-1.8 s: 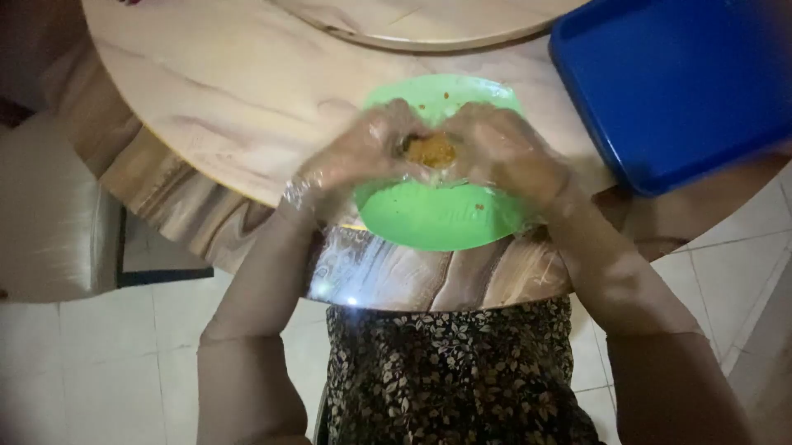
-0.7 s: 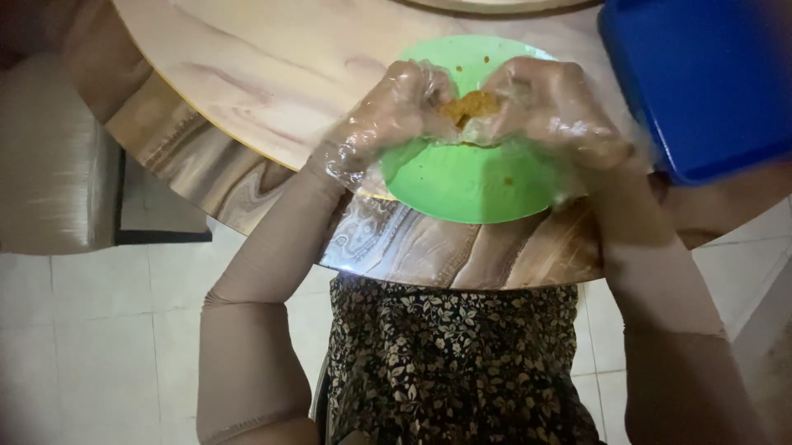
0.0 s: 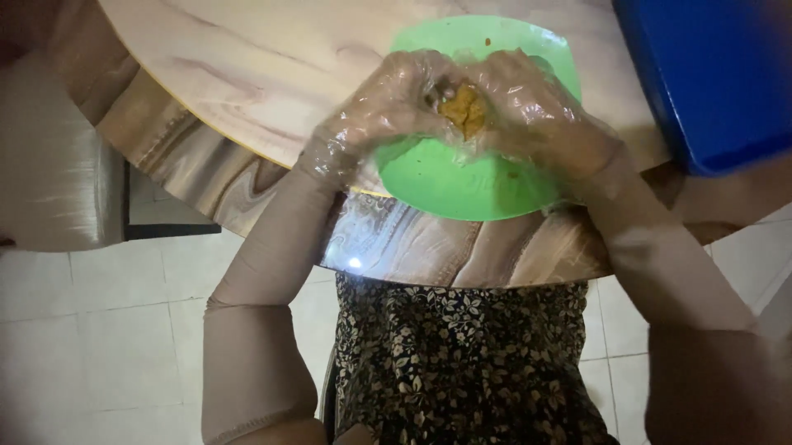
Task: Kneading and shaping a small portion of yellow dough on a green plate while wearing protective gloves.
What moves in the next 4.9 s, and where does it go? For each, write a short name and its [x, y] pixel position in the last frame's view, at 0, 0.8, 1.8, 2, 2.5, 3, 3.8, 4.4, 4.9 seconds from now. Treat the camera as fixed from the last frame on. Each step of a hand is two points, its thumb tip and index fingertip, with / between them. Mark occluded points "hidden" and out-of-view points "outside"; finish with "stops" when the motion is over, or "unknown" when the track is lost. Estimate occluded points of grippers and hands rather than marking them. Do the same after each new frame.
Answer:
lump of yellow dough: [464, 109] [475, 108] [486, 113] [477, 114] [461, 105] [461, 120] [485, 132] [470, 120] [473, 120]
left hand: [470, 137]/[477, 92] [466, 68]/[447, 106] [465, 133]/[470, 106] [456, 127]/[457, 86] [441, 113]/[467, 99] [474, 146]/[470, 110] [479, 113]/[462, 116] [477, 119]/[455, 124] [396, 109]/[411, 85]
right hand: [470, 151]/[449, 73] [500, 85]/[486, 64] [610, 145]/[541, 74] [648, 146]/[531, 56] [562, 138]/[490, 65] [473, 122]/[460, 94] [491, 120]/[477, 76] [469, 115]/[477, 116] [532, 119]/[501, 68]

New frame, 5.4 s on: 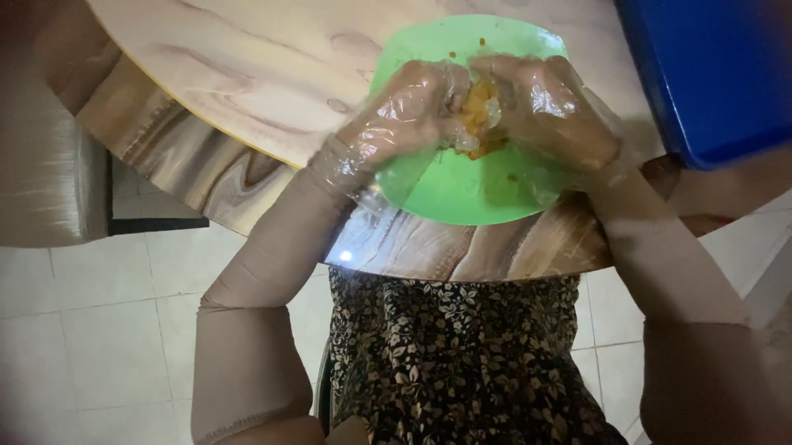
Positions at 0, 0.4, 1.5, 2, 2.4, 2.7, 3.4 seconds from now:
lump of yellow dough: [476, 116] [464, 124] [463, 93] [463, 93] [467, 106] [469, 117] [459, 112]
left hand: [469, 127]/[459, 88] [454, 161]/[483, 86] [554, 141]/[520, 144] [531, 107]/[516, 126] [537, 173]/[517, 175] [490, 83]/[473, 76] [469, 139]/[472, 114]
right hand: [482, 109]/[458, 75] [462, 151]/[461, 79] [538, 5]/outside outside [579, 155]/[490, 82] [532, 103]/[455, 85] [472, 126]/[445, 77]

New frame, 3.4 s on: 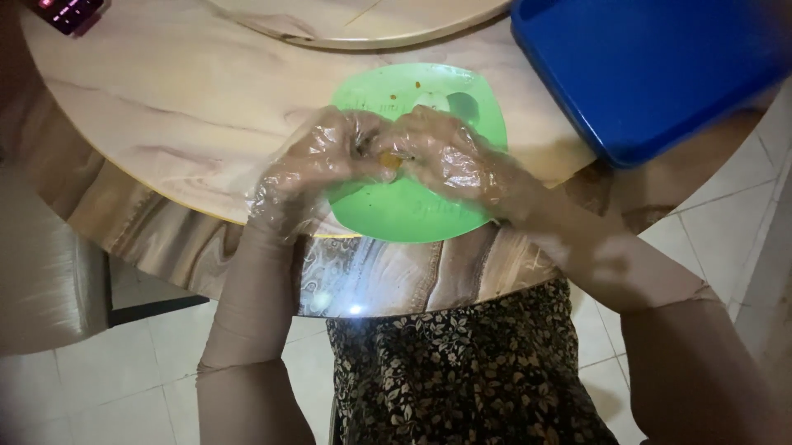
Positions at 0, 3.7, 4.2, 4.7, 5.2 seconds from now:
lump of yellow dough: [390, 159] hidden hidden [419, 154] [407, 147]
left hand: [400, 180]/[401, 159] [461, 195]/[435, 88] [458, 191]/[438, 69] [425, 133]/[408, 88] [408, 170]/[411, 148]
right hand: [407, 169]/[376, 132] [519, 97]/[451, 42] [457, 118]/[444, 119] [440, 121]/[422, 61] [410, 153]/[412, 138]

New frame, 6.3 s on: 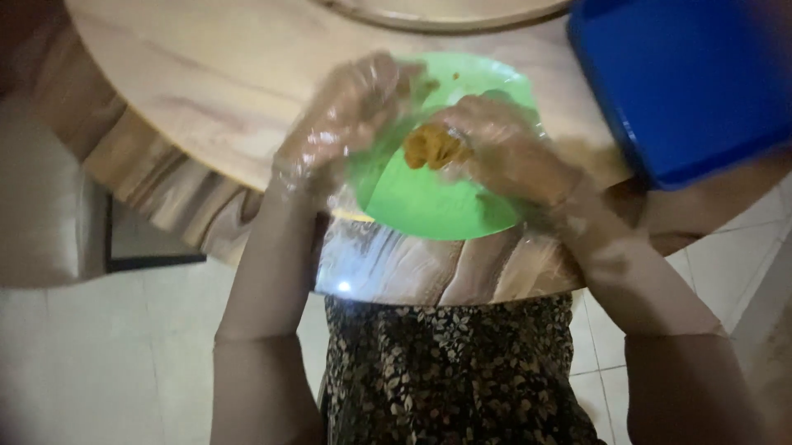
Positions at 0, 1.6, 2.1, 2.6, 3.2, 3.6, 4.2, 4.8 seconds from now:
left hand: [400, 118]/[401, 93] [349, 56]/[375, 54] [374, 86]/[392, 97] [441, 150]/[448, 131] [432, 158]/[443, 143] [428, 169]/[449, 124] [431, 160]/[441, 133] [428, 160]/[440, 136]
right hand: [434, 163]/[417, 134] [410, 163]/[393, 149] [420, 169]/[399, 143] [443, 154]/[435, 134] [445, 159]/[426, 132] [458, 166]/[441, 101] [465, 138]/[432, 102] [458, 153]/[425, 112]

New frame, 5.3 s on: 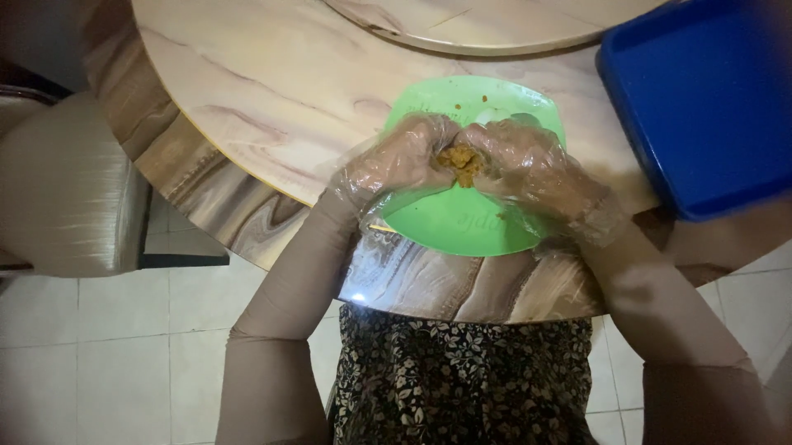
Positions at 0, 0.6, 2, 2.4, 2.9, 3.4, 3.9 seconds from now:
left hand: [452, 168]/[469, 144] [448, 171]/[468, 141] [460, 188]/[478, 141] [468, 195]/[468, 148] [473, 186]/[474, 153] [472, 187]/[471, 157] [475, 186]/[468, 160]
right hand: [477, 166]/[462, 139] [483, 168]/[467, 149] [480, 209]/[453, 121] [466, 186]/[458, 141] [468, 179]/[452, 145] [472, 178]/[451, 140] [480, 174]/[450, 131]

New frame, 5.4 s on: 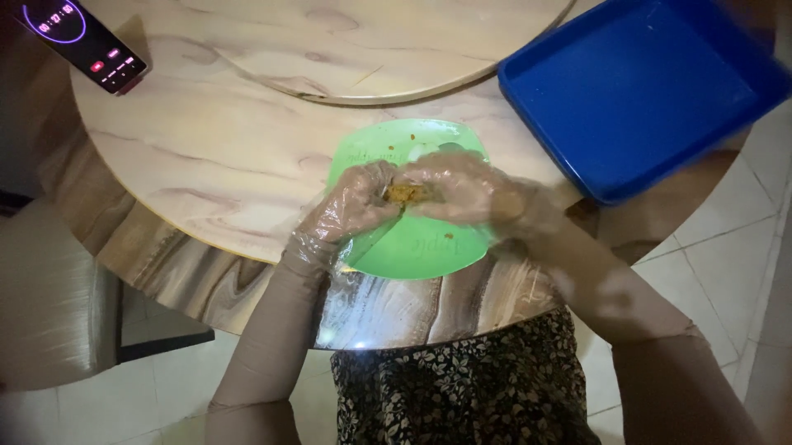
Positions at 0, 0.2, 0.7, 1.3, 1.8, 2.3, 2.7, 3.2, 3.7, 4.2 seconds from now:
left hand: [400, 202]/[407, 188] [407, 206]/[409, 191] [417, 218]/[412, 199] [415, 210]/[398, 203] [404, 220]/[404, 201] [396, 220]/[408, 189] [397, 225]/[415, 187] [397, 214]/[409, 185] [403, 219]/[411, 192] [393, 225]/[411, 190]
right hand: [413, 199]/[387, 178] [416, 169]/[401, 162] [406, 212]/[398, 186] [409, 200]/[397, 176] [412, 196]/[399, 180] [414, 206]/[395, 179] [428, 212]/[395, 168] [502, 255]/[438, 157] [408, 192]/[394, 164] [412, 206]/[397, 171]

